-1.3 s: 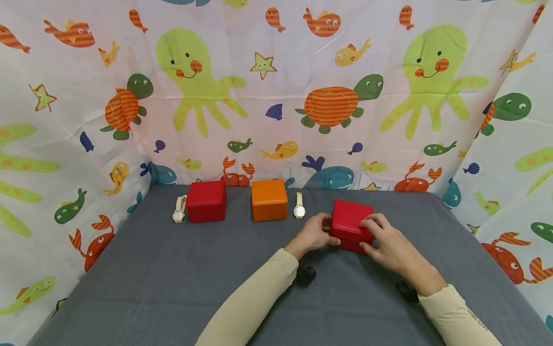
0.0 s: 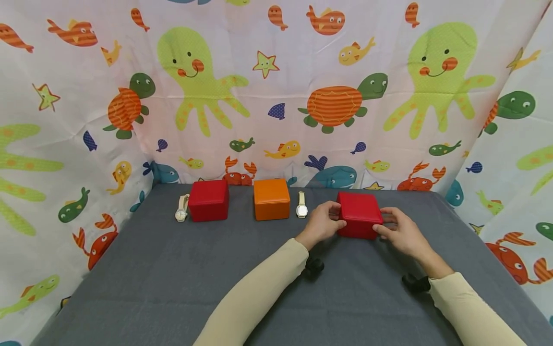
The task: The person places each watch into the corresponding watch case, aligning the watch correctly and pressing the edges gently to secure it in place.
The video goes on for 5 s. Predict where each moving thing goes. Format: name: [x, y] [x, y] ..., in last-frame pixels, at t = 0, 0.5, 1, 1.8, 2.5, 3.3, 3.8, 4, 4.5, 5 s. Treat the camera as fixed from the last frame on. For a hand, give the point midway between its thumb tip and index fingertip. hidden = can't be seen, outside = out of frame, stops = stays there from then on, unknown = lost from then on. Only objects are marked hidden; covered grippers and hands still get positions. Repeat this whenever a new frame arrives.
red watch case: [359, 214] [361, 205] [361, 200] stops
left hand: [345, 214] [346, 203] [347, 198] [344, 202] [318, 216] [273, 204] [260, 201] [261, 203] [261, 203] [261, 211]
right hand: [376, 217] [377, 206] [377, 200] [378, 209] [344, 224] [301, 205] [288, 201] [286, 200] [286, 201] [288, 208]

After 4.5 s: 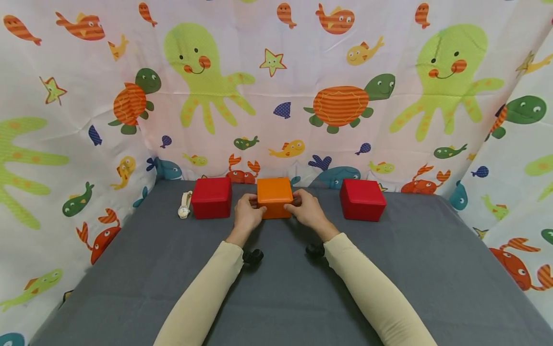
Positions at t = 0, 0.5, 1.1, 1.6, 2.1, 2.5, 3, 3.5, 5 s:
orange watch case: [275, 198] [275, 206] [275, 214] stops
left hand: [264, 202] [264, 211] [265, 220] stops
right hand: [289, 201] [291, 208] [292, 219] [288, 225] [290, 223] [290, 226] [291, 222] stops

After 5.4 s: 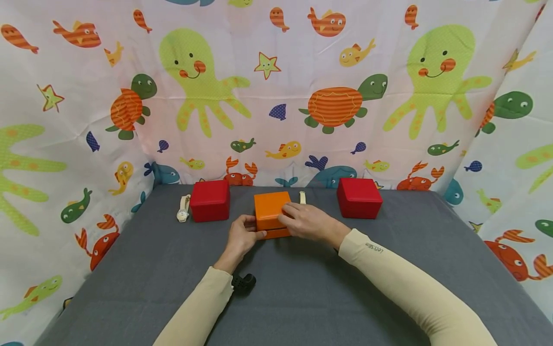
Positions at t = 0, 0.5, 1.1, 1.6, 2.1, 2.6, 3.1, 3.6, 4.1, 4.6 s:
left hand: [263, 225] [263, 225] [263, 225] [263, 225] [263, 223] [263, 224] [263, 225] [265, 217] [276, 216] [277, 218]
right hand: [285, 222] [284, 220] [284, 212] [283, 204] [282, 192] [281, 179] [281, 176] [296, 185] [301, 200] [300, 206]

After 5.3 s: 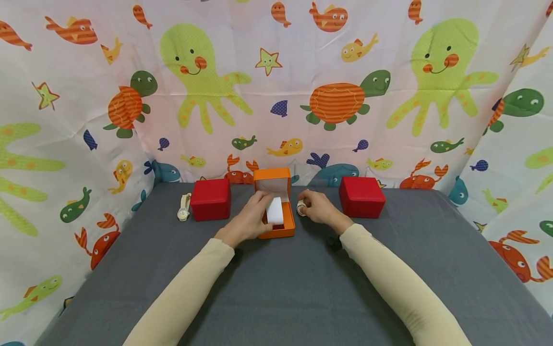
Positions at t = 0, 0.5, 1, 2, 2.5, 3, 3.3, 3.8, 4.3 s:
cream watch with squarish face: [302, 208] [302, 206] [299, 208] [293, 218] [293, 216] [291, 210] [292, 210] [292, 206] [293, 204]
right hand: [301, 203] [301, 203] [299, 202] [296, 211] [295, 211] [292, 213] [293, 212] stops

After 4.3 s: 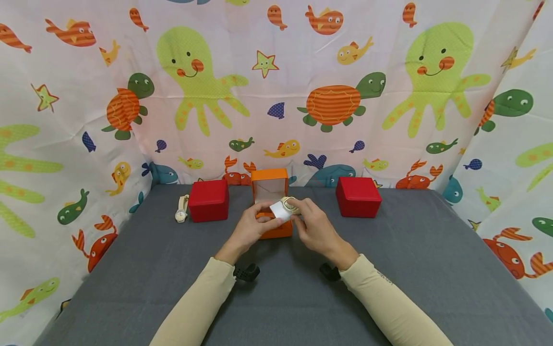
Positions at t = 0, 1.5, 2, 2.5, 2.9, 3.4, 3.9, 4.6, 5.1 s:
cream watch with squarish face: [290, 205] [287, 210] [290, 221] [291, 224] [291, 224] [288, 227] [287, 223] stops
white watch cushion: [282, 210] [279, 209] [282, 215] [283, 218] [283, 220] [286, 222] stops
left hand: [281, 210] [279, 209] [280, 214] [281, 216] [282, 217] [286, 220] stops
right hand: [291, 209] [290, 211] [293, 217] [294, 217] [294, 220] stops

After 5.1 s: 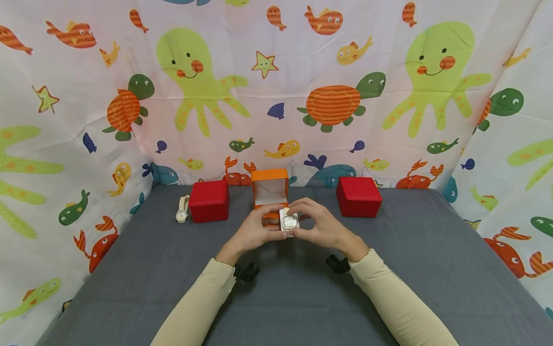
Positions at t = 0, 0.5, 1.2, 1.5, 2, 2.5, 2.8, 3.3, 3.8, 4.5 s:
cream watch with squarish face: [289, 222] [291, 218] [286, 216] [283, 215] [277, 211] [272, 209] stops
white watch cushion: [289, 222] [291, 225] [287, 222] [284, 222] [278, 218] [274, 216] stops
left hand: [287, 219] [289, 221] [285, 218] [283, 218] [277, 215] [274, 214] [274, 214] [273, 215] stops
right hand: [291, 222] [292, 218] [291, 221] [288, 221] [282, 215] [278, 213] [277, 214] [276, 214] [276, 215] [279, 205]

